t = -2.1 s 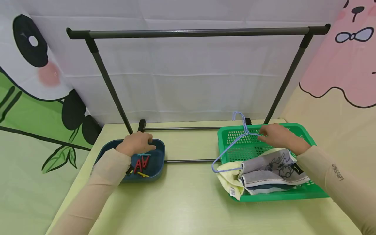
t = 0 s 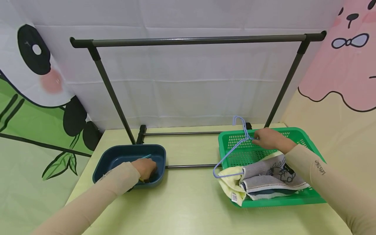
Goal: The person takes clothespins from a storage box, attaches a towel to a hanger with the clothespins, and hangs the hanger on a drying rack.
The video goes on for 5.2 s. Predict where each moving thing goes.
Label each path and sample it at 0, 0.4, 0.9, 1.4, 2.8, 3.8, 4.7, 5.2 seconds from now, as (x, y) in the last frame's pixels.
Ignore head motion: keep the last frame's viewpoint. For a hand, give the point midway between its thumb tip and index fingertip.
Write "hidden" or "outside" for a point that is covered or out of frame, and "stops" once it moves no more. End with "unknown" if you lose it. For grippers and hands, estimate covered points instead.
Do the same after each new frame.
light blue wire hanger: (248, 140) (248, 139) (248, 140) (248, 139) (256, 137) (265, 130) (272, 120) (280, 114)
gray towel with dragon print: (273, 176) (273, 176) (273, 176) (273, 176) (275, 176) (279, 175) (278, 170) (281, 168)
yellow clothespin: (143, 180) (146, 180) (149, 179) (154, 173) (160, 156) (158, 156) (163, 150) (171, 148)
left hand: (145, 176) (144, 176) (145, 176) (148, 173) (155, 157) (155, 157) (162, 151) (169, 147)
right hand: (247, 142) (246, 141) (246, 140) (247, 140) (251, 132) (260, 124) (267, 115) (274, 110)

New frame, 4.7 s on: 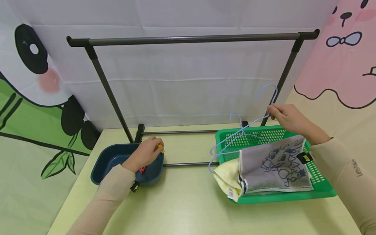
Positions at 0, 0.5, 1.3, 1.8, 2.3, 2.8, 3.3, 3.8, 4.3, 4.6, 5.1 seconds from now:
light blue wire hanger: (267, 117) (275, 112) (277, 107) (283, 98) (277, 99) (269, 102) (267, 105) (267, 108) stops
gray towel with dragon print: (274, 167) (276, 165) (277, 163) (277, 158) (274, 157) (271, 158) (270, 159) (269, 161) stops
yellow clothespin: (161, 149) (169, 146) (174, 141) (181, 136) (196, 128) (205, 125) (214, 126) (221, 128) (226, 130) (229, 131) (231, 133)
left hand: (159, 149) (167, 146) (172, 142) (179, 135) (192, 129) (202, 126) (209, 127) (216, 128) (222, 131) (224, 132) (227, 134)
right hand: (262, 113) (270, 107) (272, 102) (280, 92) (274, 94) (265, 98) (263, 101) (262, 105) stops

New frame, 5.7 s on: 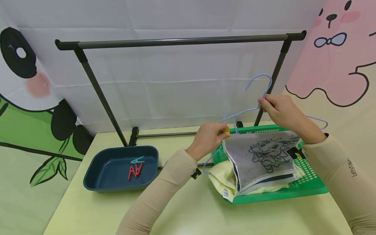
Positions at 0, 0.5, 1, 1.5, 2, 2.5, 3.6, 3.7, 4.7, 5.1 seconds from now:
left hand: (224, 136) (223, 136) (223, 137) (223, 139) (225, 137) (223, 131) (186, 139) (182, 140) (145, 151) (141, 161)

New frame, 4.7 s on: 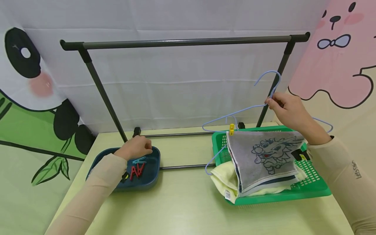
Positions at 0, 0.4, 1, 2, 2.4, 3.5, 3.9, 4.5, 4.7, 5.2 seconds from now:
light blue wire hanger: (266, 106) (266, 106) (266, 107) (265, 107) (265, 107) (267, 106) (269, 103) (273, 100) stops
red clothespin: (140, 169) (140, 169) (140, 169) (142, 172) (143, 170) (142, 161) (146, 156) (159, 143) stops
left hand: (147, 152) (143, 161) (141, 167) (143, 167) (144, 165) (145, 156) (146, 150) (158, 144) stops
right hand: (260, 103) (260, 103) (260, 104) (260, 104) (259, 105) (261, 103) (264, 101) (268, 97) (270, 95) (267, 97)

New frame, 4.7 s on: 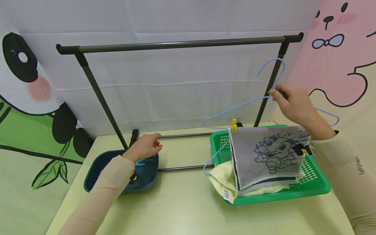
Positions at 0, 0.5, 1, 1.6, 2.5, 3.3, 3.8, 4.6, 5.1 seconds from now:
light blue wire hanger: (270, 98) (267, 99) (262, 105) (258, 108) (258, 106) (272, 94) (267, 97) (259, 108) (253, 111)
yellow clothespin: (234, 125) (232, 125) (229, 128) (226, 129) (225, 128) (233, 120) (229, 120) (224, 126) (221, 125)
red clothespin: (157, 144) (159, 143) (168, 138) (175, 136) (191, 136) (194, 137) (200, 136) (219, 138) (230, 139)
left hand: (157, 143) (158, 145) (166, 138) (174, 137) (188, 137) (190, 138) (196, 136) (214, 139) (225, 142)
right hand: (265, 95) (263, 97) (256, 102) (254, 108) (253, 104) (268, 92) (263, 96) (252, 105) (248, 108)

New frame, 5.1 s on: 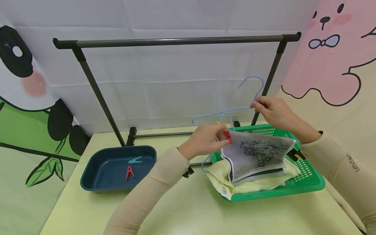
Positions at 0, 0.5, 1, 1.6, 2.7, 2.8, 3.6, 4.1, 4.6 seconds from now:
red clothespin: (228, 136) (237, 138) (245, 137) (255, 133) (267, 133) (268, 133) stops
left hand: (222, 140) (232, 141) (241, 139) (251, 135) (263, 133) (264, 134) (264, 136) stops

